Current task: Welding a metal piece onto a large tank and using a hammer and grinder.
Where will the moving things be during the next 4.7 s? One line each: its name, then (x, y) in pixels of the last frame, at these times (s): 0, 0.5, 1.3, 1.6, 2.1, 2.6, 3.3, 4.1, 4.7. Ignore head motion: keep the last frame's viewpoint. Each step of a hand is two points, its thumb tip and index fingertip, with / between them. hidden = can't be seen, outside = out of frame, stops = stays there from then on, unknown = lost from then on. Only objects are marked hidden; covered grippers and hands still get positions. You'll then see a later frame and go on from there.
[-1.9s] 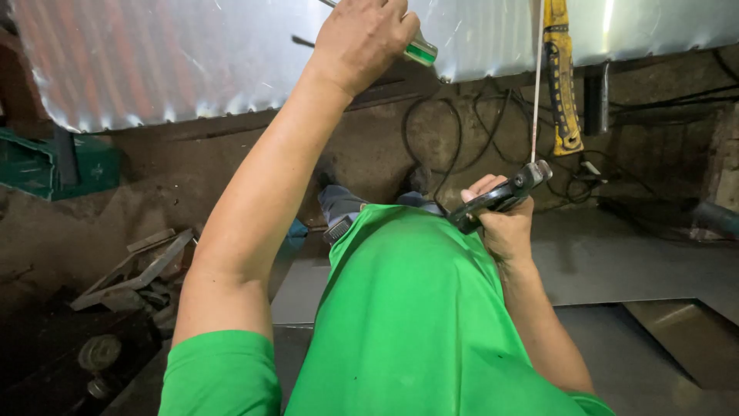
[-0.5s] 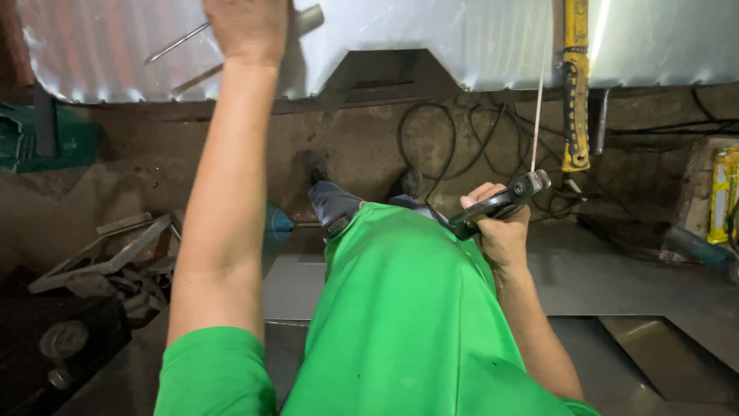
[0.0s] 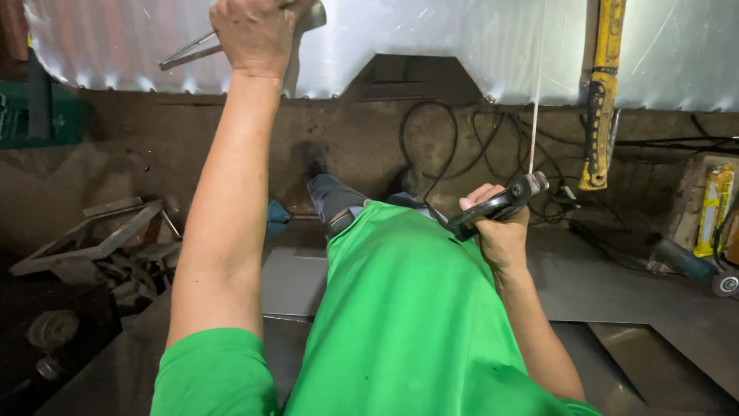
green-handled screwdriver: (231, 28) outside (409, 36) (447, 51) outside outside outside outside outside
black welding electrode holder with rod: (500, 202) (581, 215) (720, 168) (653, 134) (631, 139) outside outside hidden hidden
teal angle grinder with flap disc: (691, 265) (691, 265) (691, 265) (691, 265) (691, 265) (691, 265) (691, 265) (655, 254) (643, 210)
left hand: outside/(274, 2) outside (429, 36)/(427, 8) (448, 54)/(447, 27) (643, 19)/outside outside outside outside outside
right hand: (462, 205)/(477, 212) (516, 200)/(529, 214) (709, 157)/(700, 154) (611, 123)/(606, 122) (610, 135)/(603, 134) (660, 239)/(652, 240) (642, 251)/(631, 253) (589, 244)/(602, 250) (554, 252)/(577, 236)

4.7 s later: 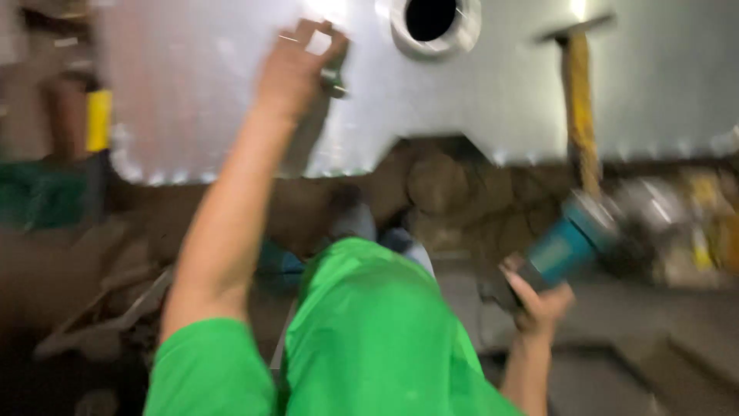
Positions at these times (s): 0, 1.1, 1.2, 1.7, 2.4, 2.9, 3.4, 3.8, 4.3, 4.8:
green-handled screwdriver: (333, 69) (313, 69) stops
teal angle grinder with flap disc: (577, 237) (300, 208) (288, 203) (250, 188) (209, 219) (136, 211) outside outside (77, 197) (116, 205)
left hand: (319, 70)/(344, 42) (294, 203)/(308, 143) (283, 192)/(292, 129) (246, 179)/(244, 132) (209, 193)/(208, 159) (130, 193)/(114, 159) outside outside (84, 208)/(116, 133) (122, 217)/(155, 149)
right hand: (514, 279)/(532, 262) (267, 262)/(302, 239) (261, 256)/(300, 230) (241, 252)/(276, 220) (462, 166)/(438, 125) (177, 288)/(187, 238) outside/(27, 206) outside/(17, 198) (90, 208)/(114, 182) (141, 214)/(156, 195)

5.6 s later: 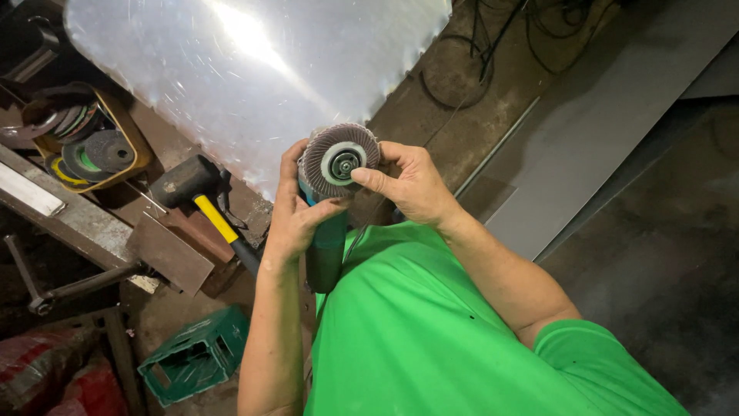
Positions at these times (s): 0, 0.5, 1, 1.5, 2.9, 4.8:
teal angle grinder with flap disc: (330, 206) (279, 213) (224, 223) (250, 200) outside outside
left hand: (344, 203)/(312, 139) (286, 200)/(231, 161) (231, 220)/(186, 216) (193, 228)/(133, 250) outside unknown
right hand: (358, 176)/(351, 163) (310, 243)/(304, 212) (265, 271)/(274, 239) (277, 242)/(294, 218) outside (555, 18)/(554, 40)

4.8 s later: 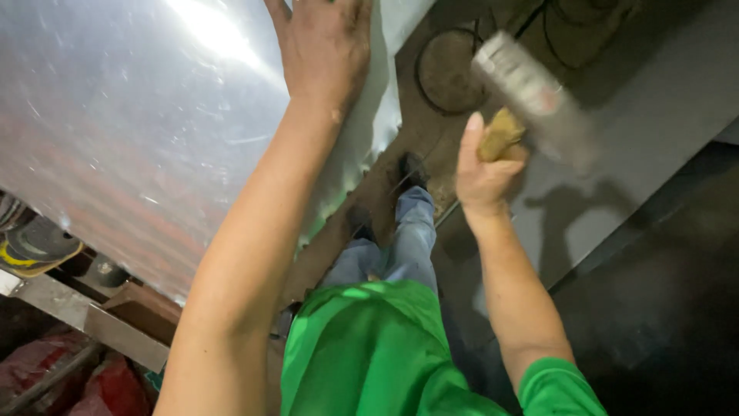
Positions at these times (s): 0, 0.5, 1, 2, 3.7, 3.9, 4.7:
yellow-handled steel hammer: (506, 127) (495, 123) (445, 108) (515, 148) (470, 77) (462, 71) (462, 79)
right hand: (466, 116)/(470, 135) (471, 114)/(468, 133) (442, 115)/(446, 124) (465, 114)/(461, 135) (443, 94)/(444, 100) (447, 91)/(446, 100) (443, 95)/(444, 121)

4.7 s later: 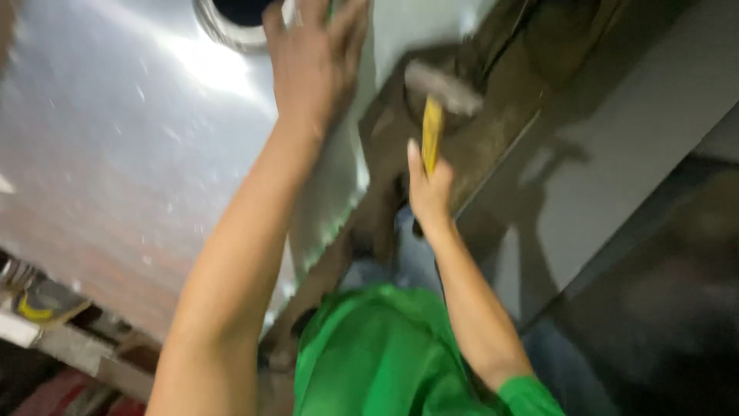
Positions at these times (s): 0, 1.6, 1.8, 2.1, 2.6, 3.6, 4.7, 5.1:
green-handled screwdriver: (335, 8) hidden (297, 45) (300, 47) (301, 38) (304, 20) (298, 29) (300, 15)
yellow-handled steel hammer: (432, 133) (415, 168) (428, 159) (413, 177) (441, 182) (466, 144) (439, 120) (436, 123)
right hand: (416, 149)/(419, 171) (409, 167)/(416, 157) (417, 174)/(417, 173) (415, 187)/(412, 180) (410, 178)/(413, 179) (430, 152)/(434, 176) (414, 132)/(420, 145) (410, 135)/(415, 152)

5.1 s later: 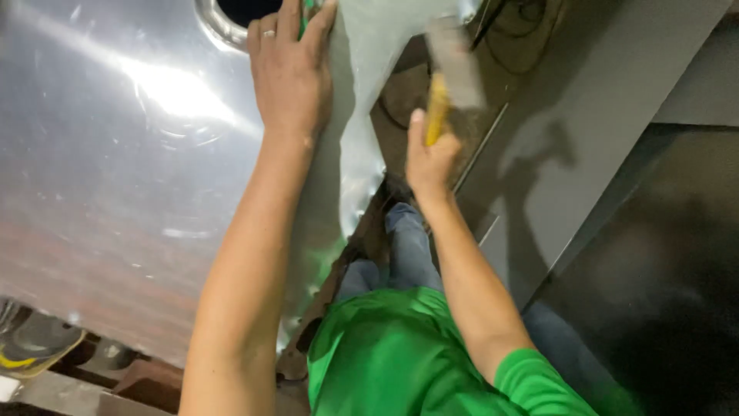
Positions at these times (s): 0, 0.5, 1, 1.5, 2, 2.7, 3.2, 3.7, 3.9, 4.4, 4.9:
green-handled screwdriver: (307, 12) (311, 11) (313, 8) (314, 8) (337, 33) (297, 148) (303, 141) (303, 143) (298, 142) (304, 141) (297, 139)
yellow-handled steel hammer: (438, 112) (469, 143) (476, 146) (443, 127) (462, 168) (437, 147) (446, 138) (474, 118) (428, 144) (446, 153) (470, 155)
left hand: (321, 34)/(330, 3) (322, 39)/(334, 9) (327, 38)/(331, 9) (351, 45)/(336, 13) (377, 95)/(351, 45) (315, 142)/(312, 114) (319, 145)/(317, 114) (319, 141)/(316, 111) (317, 142)/(315, 111) (318, 141)/(314, 109) (318, 142)/(312, 117)
right hand: (414, 126)/(418, 144) (428, 123)/(428, 145) (441, 123)/(436, 147) (425, 139)/(431, 151) (457, 187)/(475, 195) (441, 164)/(455, 162) (445, 152)/(455, 159) (462, 149)/(476, 164) (449, 155)/(459, 160) (451, 175)/(463, 177) (469, 185)/(481, 187)

